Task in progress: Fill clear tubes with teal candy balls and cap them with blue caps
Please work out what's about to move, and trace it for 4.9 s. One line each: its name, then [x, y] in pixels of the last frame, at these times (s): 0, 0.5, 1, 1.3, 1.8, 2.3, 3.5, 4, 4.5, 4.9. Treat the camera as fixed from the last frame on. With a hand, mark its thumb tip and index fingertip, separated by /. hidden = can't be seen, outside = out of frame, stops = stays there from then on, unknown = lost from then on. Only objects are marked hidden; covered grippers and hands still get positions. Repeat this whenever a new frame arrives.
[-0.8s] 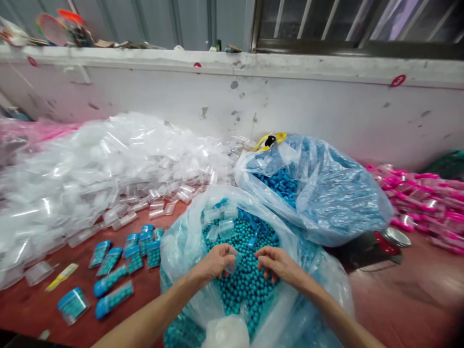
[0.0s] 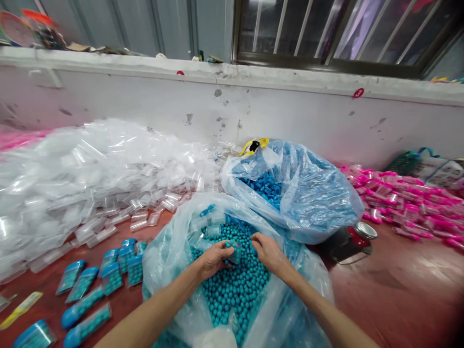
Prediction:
clear plastic candy tube: [232, 252] [221, 260] [223, 270] [221, 272] [223, 275] [222, 274] [225, 276] [227, 278] stops
blue tube cap: hidden hidden [250, 238] [244, 243] [236, 252] [227, 261] [229, 263] [231, 264] [230, 268] [231, 273]
left hand: [237, 249]/[237, 246] [228, 260]/[226, 259] [227, 263]/[228, 259] [224, 264]/[228, 263] [230, 265]/[229, 266] [228, 263]/[229, 258] [233, 266]/[231, 253] [236, 267]/[234, 253] [232, 276]/[234, 255] [233, 291]/[235, 256]
right hand: [252, 242]/[249, 244] [245, 251]/[238, 244] [246, 237]/[243, 232] [254, 248]/[244, 245] [250, 253]/[249, 253] [237, 267]/[229, 261] [236, 266]/[230, 277] [239, 268]/[241, 286] [238, 274]/[243, 293] [241, 279]/[245, 295]

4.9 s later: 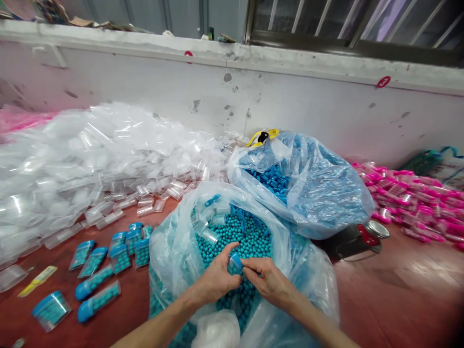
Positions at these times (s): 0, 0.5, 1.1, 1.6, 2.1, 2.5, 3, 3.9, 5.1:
clear plastic candy tube: [232, 268] [232, 264] [227, 271] [228, 271] [231, 266] [234, 267] [221, 265] [123, 256] [123, 256]
blue tube cap: [236, 262] [236, 259] [235, 262] [234, 262] [234, 258] [235, 252] [222, 252] [114, 248] [114, 248]
plastic bag of teal candy balls: [240, 264] [240, 264] [240, 264] [240, 264] [240, 264] [240, 264] [240, 264] [240, 264] [250, 260]
left hand: [238, 279]/[240, 246] [235, 278]/[241, 258] [237, 266]/[234, 260] [238, 268]/[237, 256] [242, 262]/[238, 254] [242, 260]/[239, 247] [222, 259]/[225, 249] [222, 258]/[226, 259] [265, 305]/[260, 300]
right hand: [246, 269]/[250, 284] [245, 268]/[247, 282] [243, 266]/[234, 270] [241, 266]/[237, 279] [243, 257]/[239, 242] [226, 287]/[232, 243] [220, 290]/[226, 245] [248, 268]/[243, 262] [331, 275]/[329, 276]

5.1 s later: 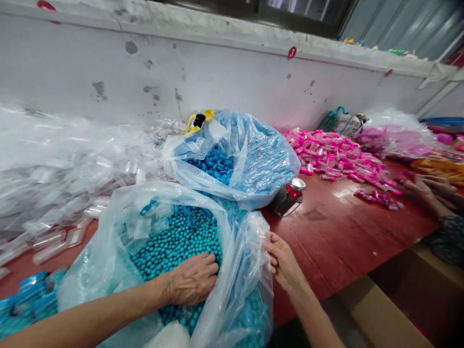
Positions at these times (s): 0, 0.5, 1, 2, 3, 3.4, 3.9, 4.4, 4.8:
clear plastic candy tube: hidden hidden hidden [184, 247] [190, 245] [184, 251] [169, 267] [163, 273] [159, 275]
blue tube cap: hidden hidden hidden hidden hidden hidden hidden [199, 224] [187, 234]
plastic bag of teal candy balls: [178, 266] [186, 256] [183, 256] [183, 269] stops
left hand: [216, 293]/[212, 290] [246, 287]/[250, 282] unknown
right hand: [262, 240]/[264, 241] [266, 245]/[267, 245] [273, 251]/[274, 252] [210, 279]/[207, 278] [206, 240]/[199, 232] [202, 240]/[196, 240] [182, 260]/[181, 263] [198, 232]/[197, 222] [193, 243]/[183, 241]

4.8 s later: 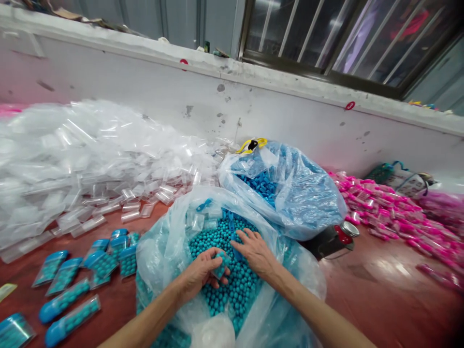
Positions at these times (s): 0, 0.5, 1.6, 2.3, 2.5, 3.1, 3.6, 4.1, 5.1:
clear plastic candy tube: [220, 264] [221, 268] [227, 269] [228, 273] [228, 273] [229, 268] [229, 273] [227, 270] [217, 267]
blue tube cap: [237, 239] [227, 254] [232, 256] [232, 260] [233, 261] [233, 262] [233, 264] [229, 257] [216, 255]
left hand: [226, 257]/[226, 258] [227, 258]/[224, 257] [232, 262]/[230, 254] [236, 262]/[233, 251] [236, 263]/[233, 251] [239, 272]/[235, 253] [240, 268]/[235, 258] [233, 258]/[230, 249] [220, 258]/[220, 253]
right hand: [242, 249]/[232, 244] [236, 259]/[228, 250] [239, 264]/[231, 253] [241, 264]/[238, 276] [242, 265]/[236, 275] [243, 265]/[237, 275] [243, 270]/[236, 277] [236, 261]/[234, 241] unknown

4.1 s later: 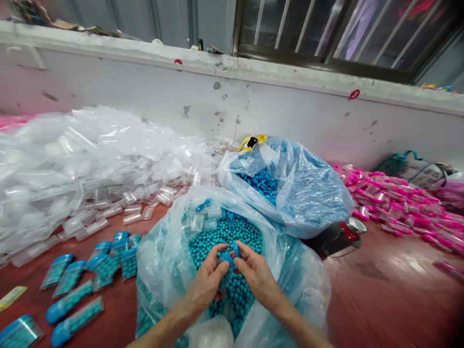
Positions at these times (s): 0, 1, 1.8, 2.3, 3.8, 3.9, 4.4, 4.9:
clear plastic candy tube: [224, 271] [214, 268] [76, 250] stops
blue tube cap: [226, 258] [213, 256] [80, 241] stops
clear plastic candy tube: hidden [209, 223] [213, 238] [222, 247] [217, 258] [217, 258] [213, 261] [217, 261]
left hand: [229, 259]/[228, 249] [216, 259]/[217, 254] [213, 235]/[213, 235] [223, 253]/[224, 254] [226, 252]/[220, 256] [226, 251]/[221, 253] [219, 251]/[219, 251] [224, 254]/[222, 251]

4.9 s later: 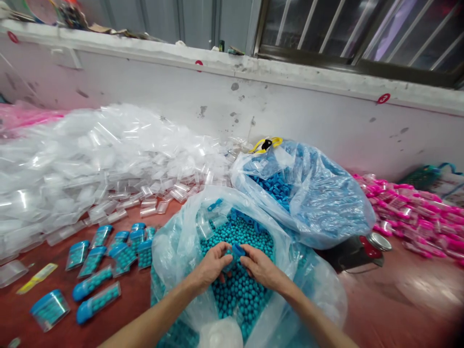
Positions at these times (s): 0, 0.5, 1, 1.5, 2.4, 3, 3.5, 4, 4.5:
clear plastic candy tube: [229, 262] [230, 264] [232, 266] [230, 266] [236, 274] [183, 251] [123, 263] stops
blue tube cap: [237, 250] [238, 250] [236, 255] [234, 255] [235, 259] [190, 243] [114, 259] stops
clear plastic candy tube: hidden hidden hidden hidden hidden [205, 231] [203, 225] [226, 252] [235, 250]
left hand: [236, 256]/[233, 253] [238, 256]/[237, 249] [240, 257]/[237, 247] [237, 255]/[236, 250] [245, 261]/[244, 260] [192, 248]/[194, 237] [200, 245]/[202, 233] [227, 253]/[224, 259] [246, 252]/[239, 255]
right hand: [243, 257]/[237, 257] [245, 257]/[237, 249] [244, 258]/[237, 264] [246, 264]/[240, 254] [228, 293]/[237, 250] [236, 281]/[231, 254] [205, 238]/[201, 227] [246, 243]/[240, 237] [241, 234]/[238, 237]

